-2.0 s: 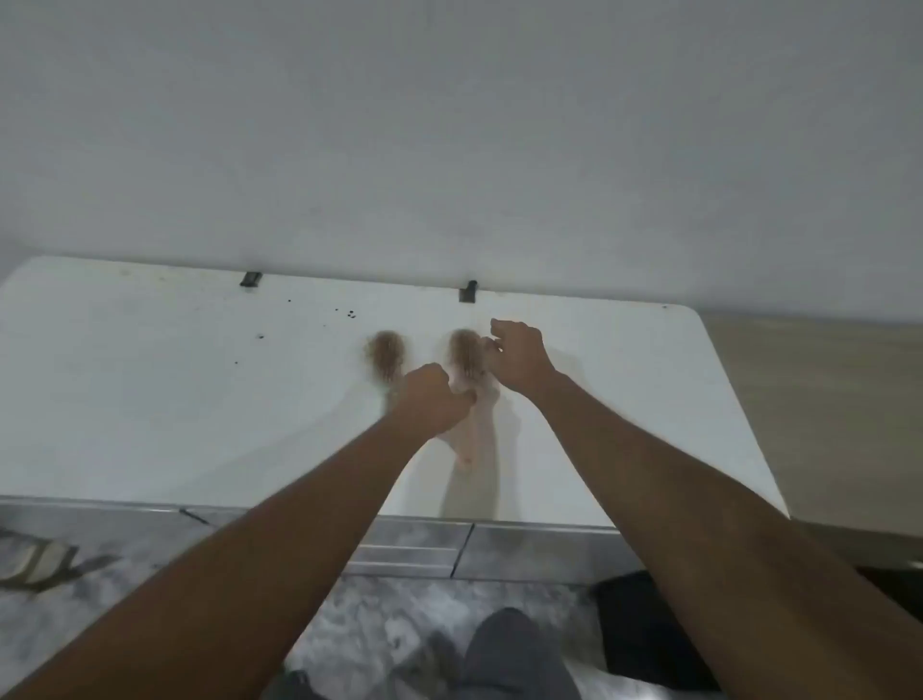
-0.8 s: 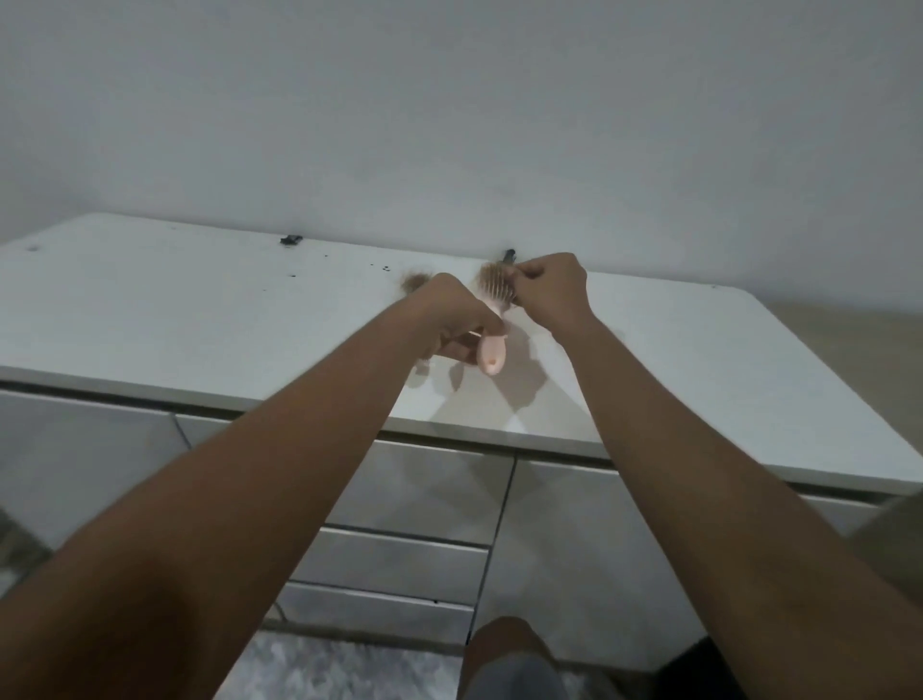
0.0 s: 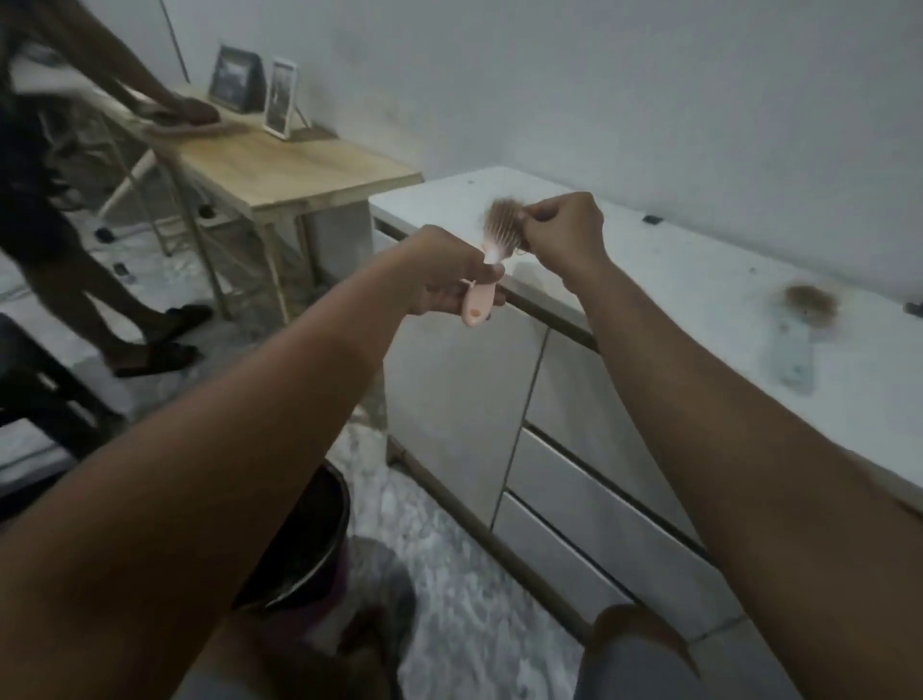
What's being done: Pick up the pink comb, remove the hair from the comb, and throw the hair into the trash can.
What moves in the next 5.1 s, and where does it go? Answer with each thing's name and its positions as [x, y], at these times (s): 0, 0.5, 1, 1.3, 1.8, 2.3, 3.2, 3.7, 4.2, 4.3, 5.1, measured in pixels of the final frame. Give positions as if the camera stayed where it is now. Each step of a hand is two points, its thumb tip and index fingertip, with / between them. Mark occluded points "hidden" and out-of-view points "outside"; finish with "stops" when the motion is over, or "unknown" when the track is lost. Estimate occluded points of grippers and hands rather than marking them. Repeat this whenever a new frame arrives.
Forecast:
pink comb: [490, 260] [274, 381] [280, 492] [263, 522] [224, 550] [223, 547] [219, 544] [236, 554] [237, 557] [241, 561] [254, 543]
tangle of brown hair: [503, 222] [282, 341] [273, 454] [256, 483] [243, 507] [211, 512] [207, 509] [228, 518] [235, 518] [241, 523] [255, 510]
left hand: [500, 276]/[486, 271] [274, 400]/[274, 388] [290, 507]/[287, 495] [274, 536]/[268, 526] [226, 552]/[238, 556] [226, 547]/[235, 552] [221, 549]/[235, 543] [241, 556]/[251, 554] [235, 565]/[247, 557] [238, 570]/[250, 561] [253, 550]/[262, 549]
right hand: [518, 218]/[516, 224] [296, 340]/[296, 333] [301, 451]/[281, 443] [272, 486]/[268, 480] [267, 495]/[263, 498] [278, 517]/[267, 483] [316, 527]/[315, 526] [240, 516]/[241, 518] [284, 495]/[283, 506] [290, 491]/[288, 501] [258, 495]/[265, 484]

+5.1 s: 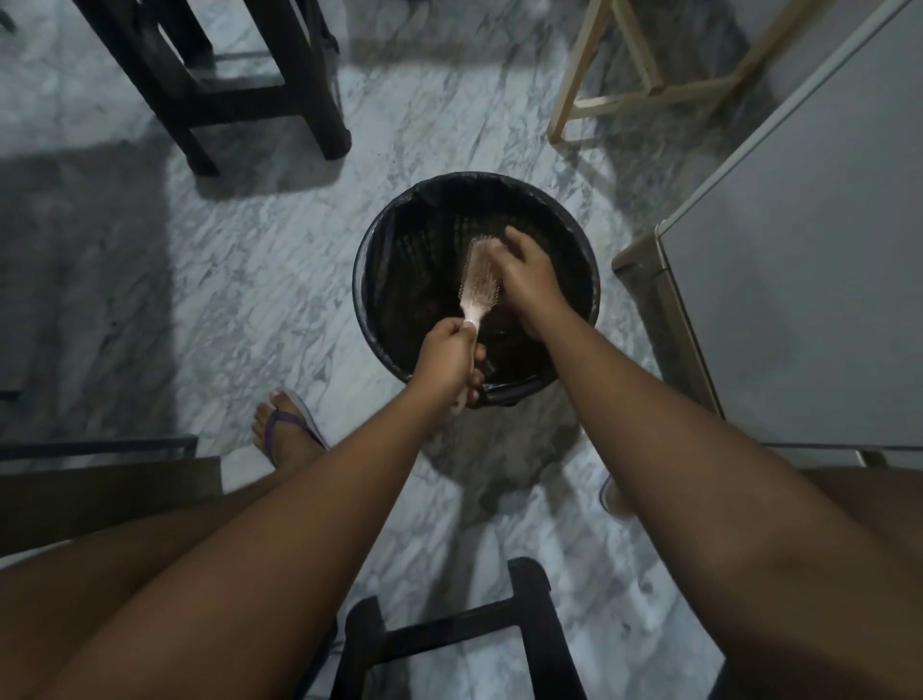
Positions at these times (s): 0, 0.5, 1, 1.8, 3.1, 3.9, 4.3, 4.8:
pink comb: [472, 320] [456, 316] [454, 328] [428, 316] [453, 302] [438, 306] [445, 299] [458, 307]
tangle of brown hair: [482, 270] [466, 263] [502, 243] hidden hidden hidden hidden hidden
left hand: [467, 327]/[480, 335] [452, 313]/[465, 332] [449, 320]/[459, 344] [426, 315]/[439, 330] [451, 305]/[463, 315] [435, 309]/[448, 314] [442, 301]/[451, 313] [458, 318]/[465, 318]
right hand: [491, 249]/[500, 235] [499, 245]/[497, 253] [543, 219]/[532, 227] [505, 310]/[513, 270] [471, 260]/[491, 219] [531, 206]/[528, 206] [467, 232]/[494, 207] [474, 203]/[474, 208]

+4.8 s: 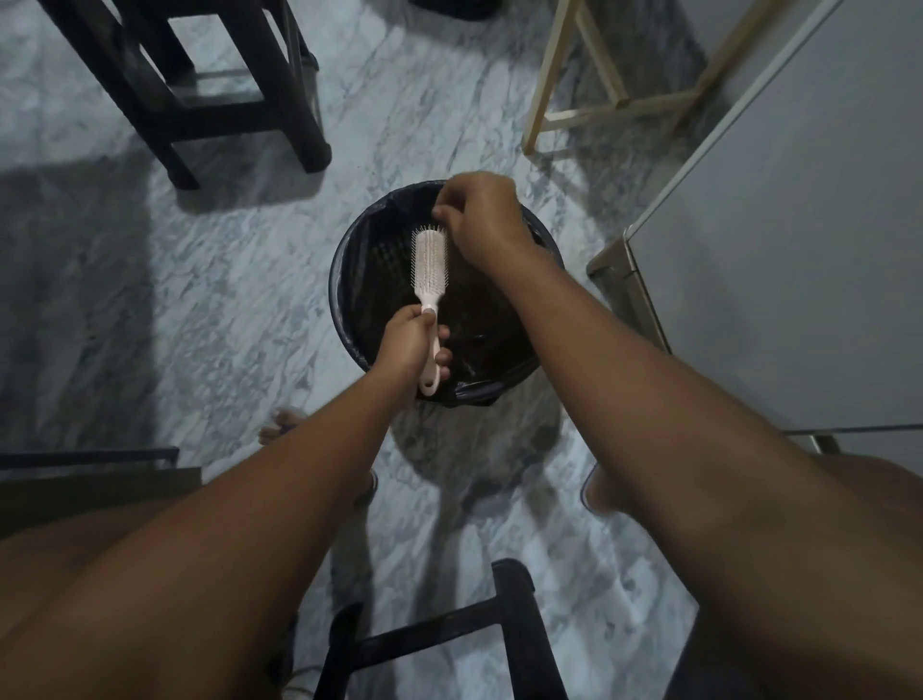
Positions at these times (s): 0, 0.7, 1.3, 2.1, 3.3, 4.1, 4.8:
left hand: [431, 318]/[437, 317] [440, 312]/[452, 295] [430, 337]/[448, 322] [421, 337]/[442, 313] [439, 338]/[454, 320] [440, 334]/[455, 314] [440, 329]/[456, 308]
right hand: [442, 208]/[442, 212] [433, 251]/[452, 229] [480, 190]/[476, 185] [465, 261]/[459, 250] [449, 238]/[454, 238] [448, 244]/[440, 241] [425, 256]/[452, 273]

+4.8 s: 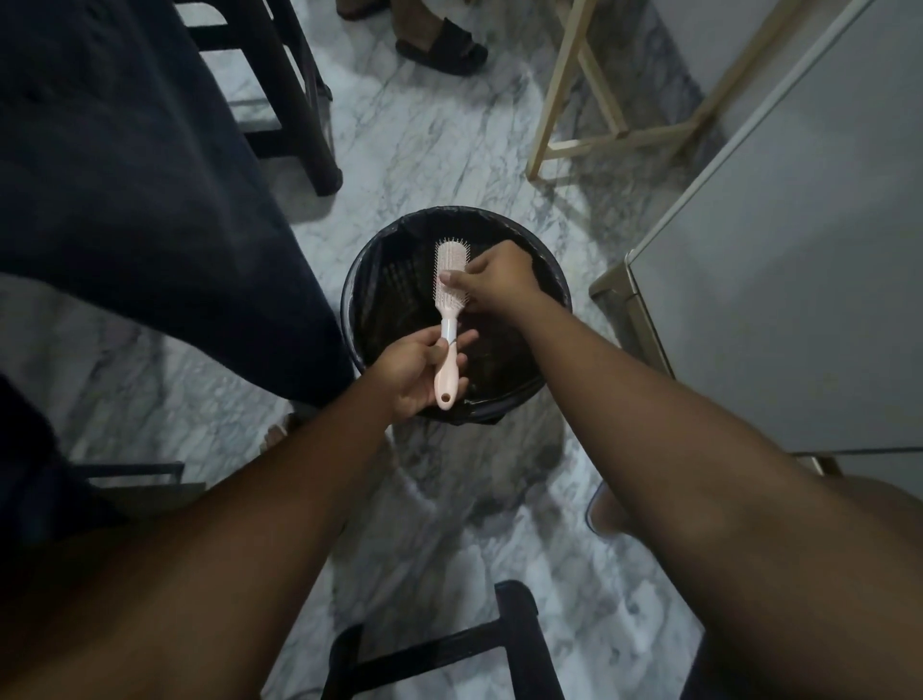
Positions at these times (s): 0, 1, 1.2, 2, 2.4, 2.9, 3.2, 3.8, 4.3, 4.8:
right hand: [436, 278]/[461, 294] [448, 243]/[463, 263] [469, 240]/[482, 246] [486, 242]/[477, 259] [424, 308]/[451, 267] [442, 250]/[468, 243] [438, 257]/[452, 246] [474, 255]/[475, 264] [487, 254]/[478, 265] [455, 263]/[461, 271]

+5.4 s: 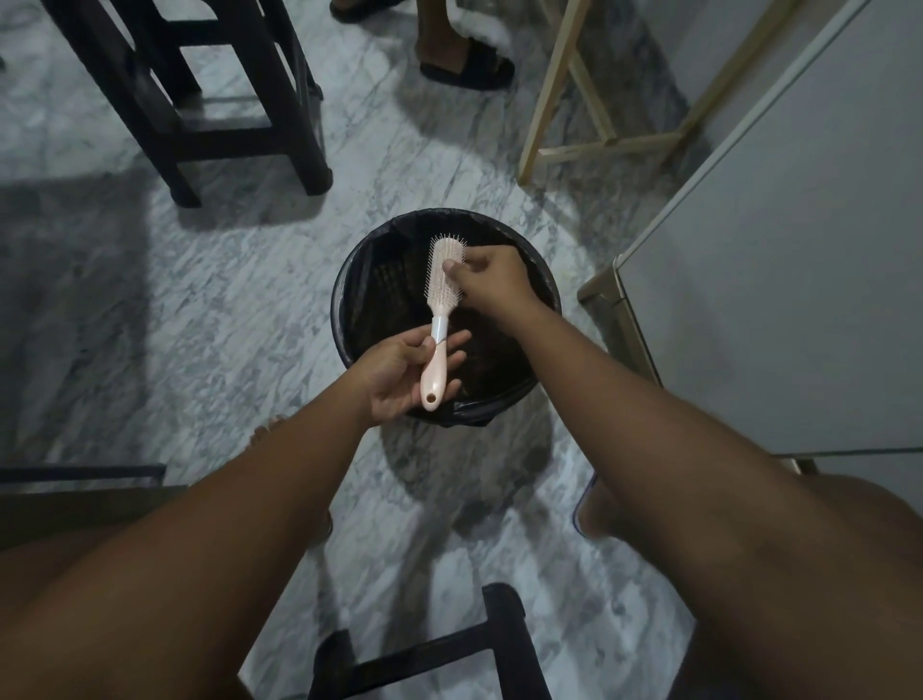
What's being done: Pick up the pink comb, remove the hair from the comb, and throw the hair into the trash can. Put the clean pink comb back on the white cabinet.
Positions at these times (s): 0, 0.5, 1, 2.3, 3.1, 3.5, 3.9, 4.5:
right hand: [442, 267]/[445, 267] [458, 250]/[467, 260] [453, 258]/[467, 274] unknown

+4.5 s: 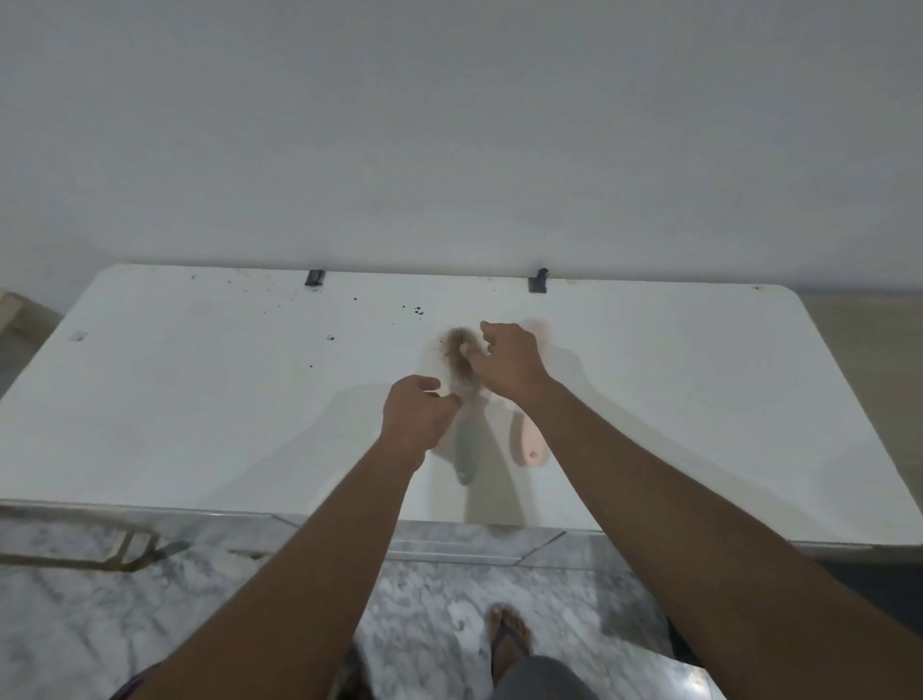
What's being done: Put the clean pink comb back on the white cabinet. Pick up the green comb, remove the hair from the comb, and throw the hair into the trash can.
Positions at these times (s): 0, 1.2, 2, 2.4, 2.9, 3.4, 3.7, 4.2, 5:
light green comb: [464, 403] [248, 458] outside outside outside outside outside outside outside
clump of brown hair: [460, 352] [238, 393] outside outside outside outside outside outside outside
left hand: [460, 390]/[439, 384] [262, 489]/[251, 463] outside outside outside outside outside outside outside
right hand: [464, 344]/[478, 338] [230, 411]/[244, 411] outside outside outside outside outside outside outside

